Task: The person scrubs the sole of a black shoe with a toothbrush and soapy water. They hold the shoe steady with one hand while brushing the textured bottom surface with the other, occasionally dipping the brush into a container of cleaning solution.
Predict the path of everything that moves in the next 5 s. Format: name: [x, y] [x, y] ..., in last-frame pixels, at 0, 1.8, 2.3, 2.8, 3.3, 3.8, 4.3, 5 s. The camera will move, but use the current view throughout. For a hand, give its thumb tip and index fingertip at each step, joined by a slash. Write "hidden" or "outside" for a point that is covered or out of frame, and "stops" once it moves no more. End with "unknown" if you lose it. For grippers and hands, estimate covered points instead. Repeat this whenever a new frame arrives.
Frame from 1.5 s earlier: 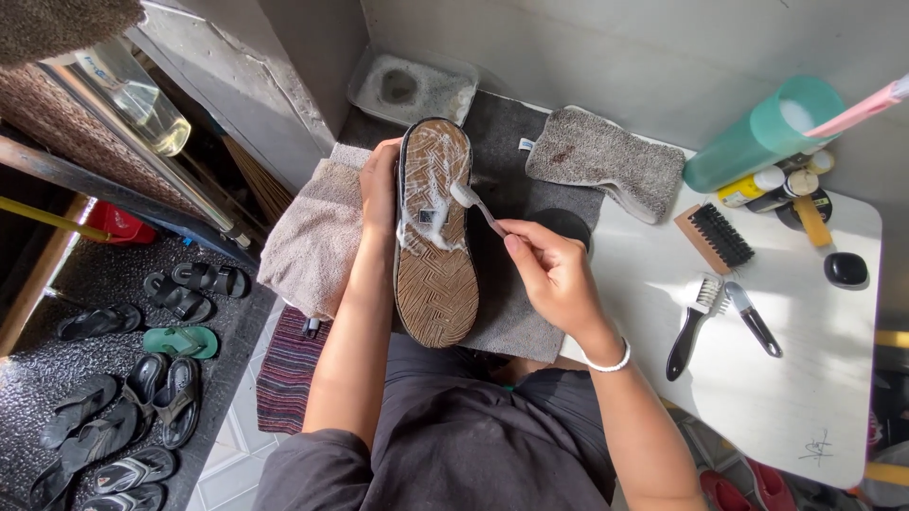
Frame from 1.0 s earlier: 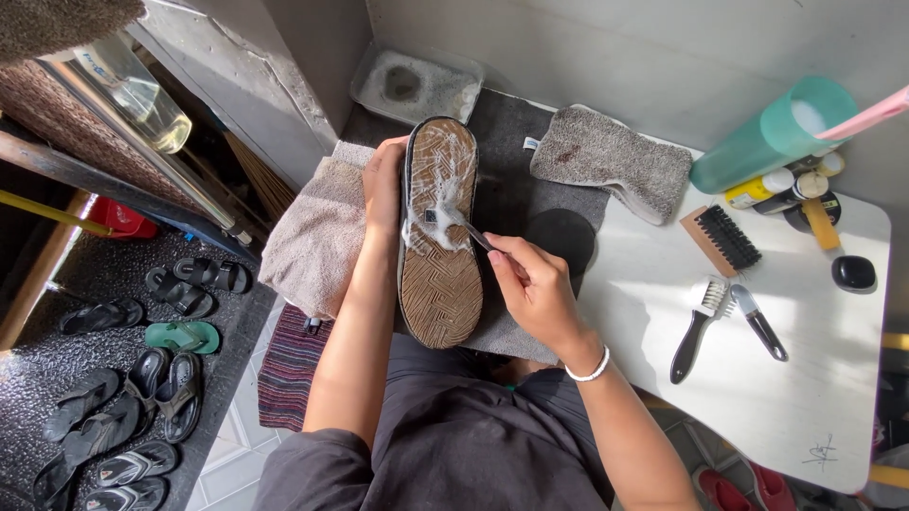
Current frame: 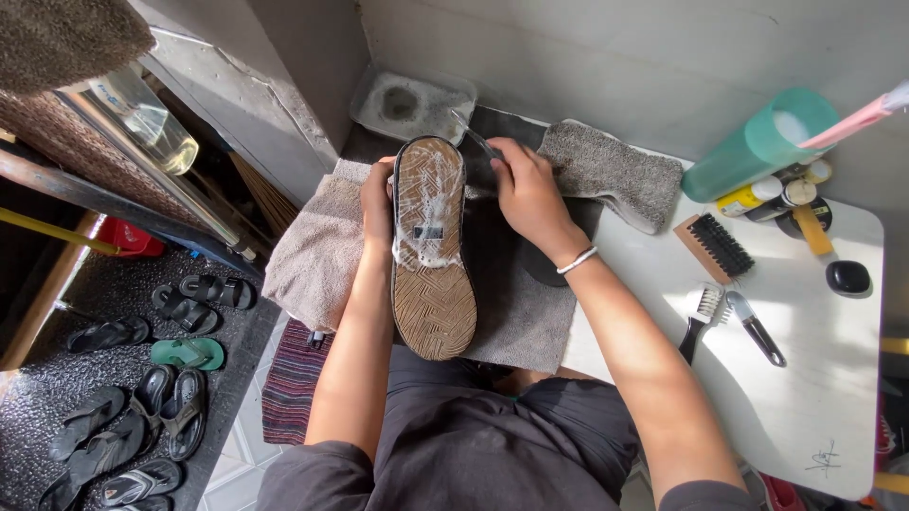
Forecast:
gray toothbrush with white bristles: [487, 146] [502, 164] [497, 169] [491, 174] [485, 180] [470, 231] [470, 257] [483, 199]
right hand: [496, 156]/[484, 142] [520, 172]/[509, 168] unknown

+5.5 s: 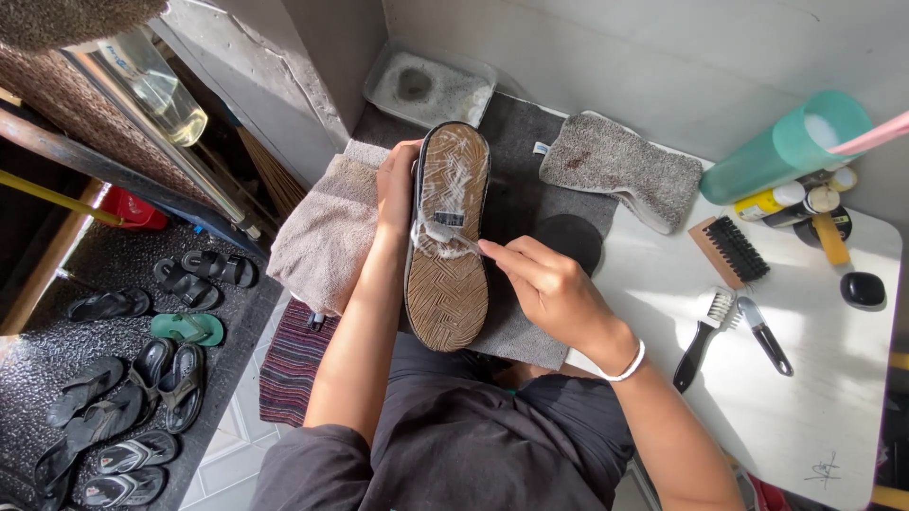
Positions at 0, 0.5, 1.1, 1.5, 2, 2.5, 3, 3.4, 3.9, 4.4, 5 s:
gray toothbrush with white bristles: [474, 247] [485, 198] [487, 220] [506, 178] [486, 233] [502, 218] [503, 236] [506, 138] [510, 149] [504, 134] [513, 146]
left hand: [425, 146]/[439, 145] [427, 149]/[430, 144] [431, 147]/[432, 144] [426, 148]/[427, 145] [424, 148]/[426, 146] [425, 147]/[430, 145] [424, 147]/[431, 144] [413, 154]/[423, 154] [415, 154]/[416, 159] stops
right hand: [505, 257]/[478, 247] [528, 208]/[500, 202] [526, 213]/[499, 223] [535, 190]/[513, 179] [516, 238]/[491, 233] [523, 225]/[506, 217] [528, 239]/[511, 230] [520, 158]/[510, 137] [530, 168]/[512, 160] [524, 152]/[508, 134] [528, 164]/[515, 151]

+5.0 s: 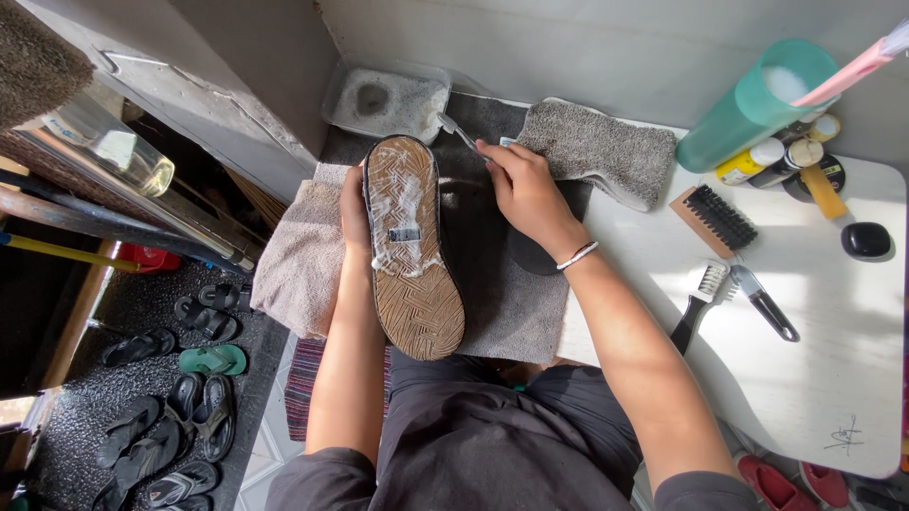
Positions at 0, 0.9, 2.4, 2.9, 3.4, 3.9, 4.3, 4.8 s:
black shoe with brown sole: [411, 247] [420, 249] [494, 212] [501, 208] [497, 208] [486, 202] stops
gray toothbrush with white bristles: [472, 145] [489, 130] [379, 82] [377, 83] [446, 47] [523, 132] [535, 134] [547, 134]
left hand: [378, 171]/[382, 175] [403, 155]/[419, 154] [491, 95]/[502, 107] [490, 97]/[503, 104] [492, 105]/[503, 101] [489, 109]/[502, 106] [494, 110]/[506, 112] [493, 118]/[504, 121]
right hand: [490, 161]/[476, 149] [507, 149]/[492, 128] [395, 82]/[396, 85] [388, 81]/[393, 90] [468, 61]/[452, 51] [551, 139]/[534, 125] [561, 146]/[547, 147] [572, 148]/[559, 151]

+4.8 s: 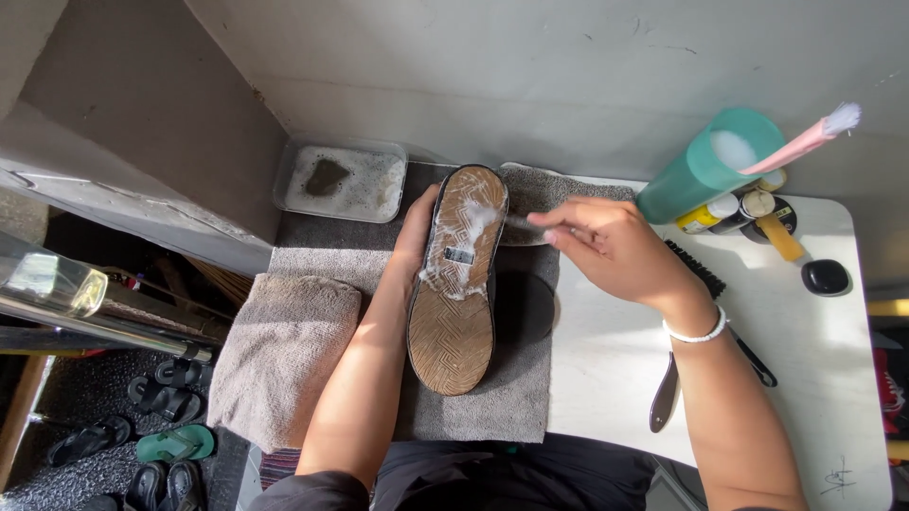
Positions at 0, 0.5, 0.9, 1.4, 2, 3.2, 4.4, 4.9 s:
gray toothbrush with white bristles: [523, 223] [522, 253] [523, 233] [528, 235] [535, 239] [532, 233] [529, 223] [523, 216]
right hand: [549, 236]/[536, 239] [555, 247]/[544, 250] [546, 245]/[535, 256] [562, 249]/[552, 255] [566, 241]/[558, 246] [558, 251]/[549, 255] [558, 228]/[548, 229] [541, 230]/[532, 234]

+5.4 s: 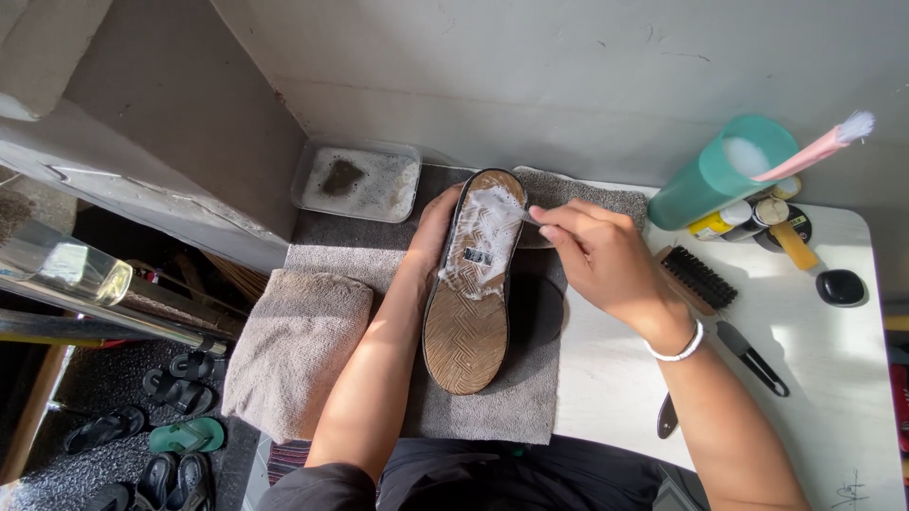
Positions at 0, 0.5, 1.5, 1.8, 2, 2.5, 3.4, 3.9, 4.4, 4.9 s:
gray toothbrush with white bristles: [528, 216] [524, 224] [532, 211] [517, 234] [520, 225] [518, 227] [531, 217] [557, 204] [566, 209] [570, 203]
right hand: [539, 235]/[526, 239] [540, 238]/[529, 245] [546, 233]/[540, 243] [547, 238]/[537, 247] [546, 238]/[538, 244] [545, 228]/[535, 236] [561, 223]/[551, 224] [585, 221]/[573, 219] [593, 231]/[582, 227] [595, 229]/[584, 222]

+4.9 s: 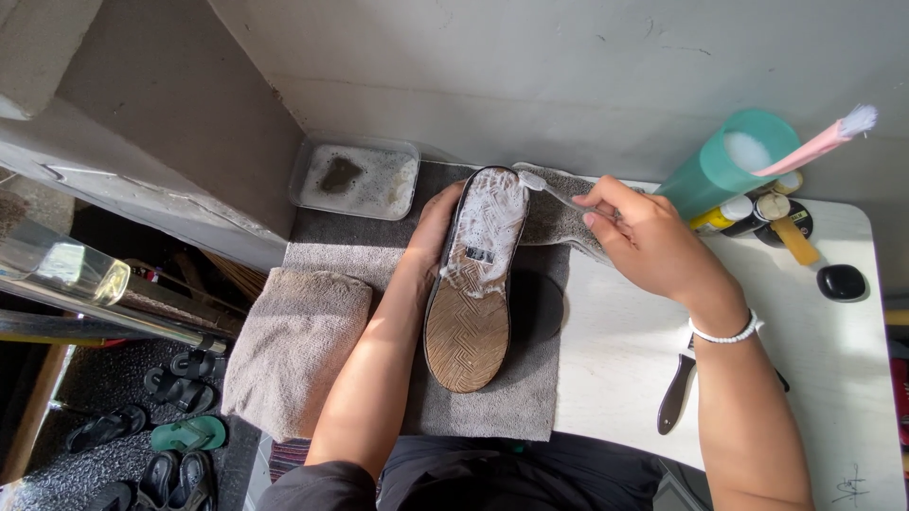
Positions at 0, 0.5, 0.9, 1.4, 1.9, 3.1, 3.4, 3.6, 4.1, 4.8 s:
gray toothbrush with white bristles: [568, 202] [546, 209] [536, 212] [537, 219] [557, 212] [555, 210] [542, 230] [536, 224] [551, 204] [526, 225]
right hand: [594, 227]/[583, 220] [564, 225]/[555, 216] [551, 223]/[542, 223] [564, 230]/[555, 223] [582, 232]/[572, 225] [577, 229]/[569, 228] [576, 233]/[567, 229] [567, 234]/[559, 233] [567, 232]/[558, 228] [552, 233]/[543, 232]

